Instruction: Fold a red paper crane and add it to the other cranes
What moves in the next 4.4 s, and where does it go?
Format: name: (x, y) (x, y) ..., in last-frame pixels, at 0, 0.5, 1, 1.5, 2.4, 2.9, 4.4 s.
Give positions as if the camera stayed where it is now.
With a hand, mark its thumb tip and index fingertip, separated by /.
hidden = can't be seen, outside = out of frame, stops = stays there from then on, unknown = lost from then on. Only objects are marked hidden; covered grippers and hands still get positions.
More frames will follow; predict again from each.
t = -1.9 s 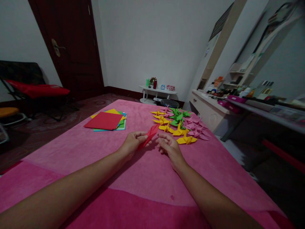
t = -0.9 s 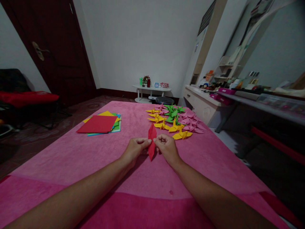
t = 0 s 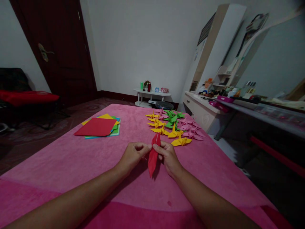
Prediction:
red folded origami paper: (154, 155) (152, 155) (153, 151) (152, 151) (150, 146) (150, 144) (149, 140)
left hand: (153, 147)/(153, 155) (150, 145)/(151, 150) (155, 153)/(152, 151) (151, 153)/(152, 151) (143, 147)/(147, 146) (143, 149)/(147, 148) (150, 139)/(149, 141)
right hand: (154, 145)/(154, 150) (153, 147)/(153, 151) (154, 145)/(156, 148) (159, 140)/(158, 148) (154, 148)/(154, 145) (152, 145)/(148, 148) (151, 141)/(149, 139)

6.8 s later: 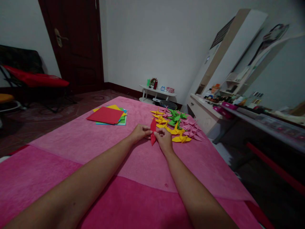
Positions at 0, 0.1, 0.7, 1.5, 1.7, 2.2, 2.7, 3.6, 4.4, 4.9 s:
red folded origami paper: (153, 132) (153, 132) (154, 132) (154, 132) (155, 133) (155, 132) (155, 132) (154, 131) (156, 130) (163, 125)
left hand: (155, 133)/(155, 132) (155, 133)/(156, 132) (155, 133)/(156, 132) (156, 132)/(154, 133) (156, 132)/(155, 133) (156, 133)/(156, 134) (157, 134)/(158, 132) (156, 133)/(155, 133) (154, 131)/(155, 132) (159, 130)/(161, 128)
right hand: (156, 132)/(156, 132) (156, 132)/(157, 130) (156, 132)/(157, 130) (156, 132)/(156, 133) (156, 133)/(157, 133) (157, 132)/(157, 133) (157, 132)/(157, 132) (156, 132)/(157, 133) (155, 131)/(156, 133) (161, 129)/(160, 130)

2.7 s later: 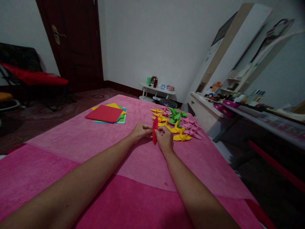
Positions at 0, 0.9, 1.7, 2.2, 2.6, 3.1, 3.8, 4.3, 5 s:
red folded origami paper: (155, 130) (154, 130) (155, 128) (163, 124) (164, 124) (158, 130) (156, 130) (156, 130) (156, 132)

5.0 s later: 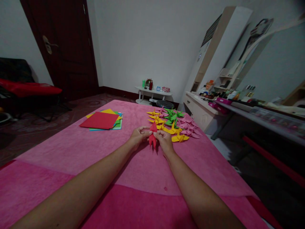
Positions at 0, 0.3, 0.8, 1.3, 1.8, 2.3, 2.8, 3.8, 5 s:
red folded origami paper: (153, 135) (154, 134) (152, 136) (144, 129) (145, 128) (145, 129) (145, 130) (145, 131) (147, 134)
left hand: (153, 133)/(151, 129) (152, 133)/(151, 128) (154, 136)/(155, 135) (149, 129)/(147, 130) (148, 129)/(147, 130) (150, 129)/(149, 129) (151, 131)/(149, 130) (152, 132)/(148, 132) unknown
right hand: (154, 133)/(155, 137) (156, 132)/(156, 133) (154, 133)/(158, 131) (155, 131)/(156, 129) (153, 132)/(153, 133) (156, 131)/(154, 130) (154, 132)/(153, 132) (152, 135)/(157, 134) (149, 136)/(148, 134)

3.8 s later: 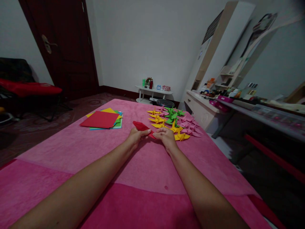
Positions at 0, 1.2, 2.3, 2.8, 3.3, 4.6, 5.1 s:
red folded origami paper: (145, 130) (147, 133) (153, 132) (154, 134) (153, 136) (154, 133) (153, 133)
right hand: (153, 133)/(157, 133) (150, 135)/(148, 133) (158, 133)/(158, 130) (157, 133)/(156, 134) (156, 133)/(156, 133) (155, 132)/(157, 129) (156, 132)/(157, 129)

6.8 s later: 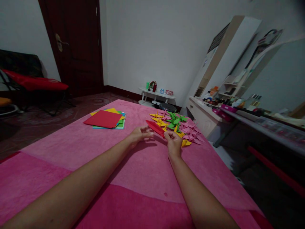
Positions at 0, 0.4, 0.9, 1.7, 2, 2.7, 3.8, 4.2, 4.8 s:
red folded origami paper: (157, 129) (153, 133) (153, 137) (155, 139) (155, 139) (151, 139) (152, 142) (150, 142) (148, 142)
left hand: (154, 134)/(154, 128) (154, 132)/(151, 136) (157, 135)/(153, 138) (158, 138)/(157, 139) (157, 137)/(157, 140) (148, 137)/(147, 137) (148, 141)/(149, 142) (146, 140)/(148, 140) (144, 140)/(149, 141)
right hand: (165, 133)/(165, 133) (158, 134)/(157, 135) (156, 136)/(156, 138) (159, 136)/(159, 142) (160, 136)/(160, 142) (157, 138)/(157, 139) (158, 138)/(159, 141) (156, 143)/(155, 145) (154, 145)/(152, 145)

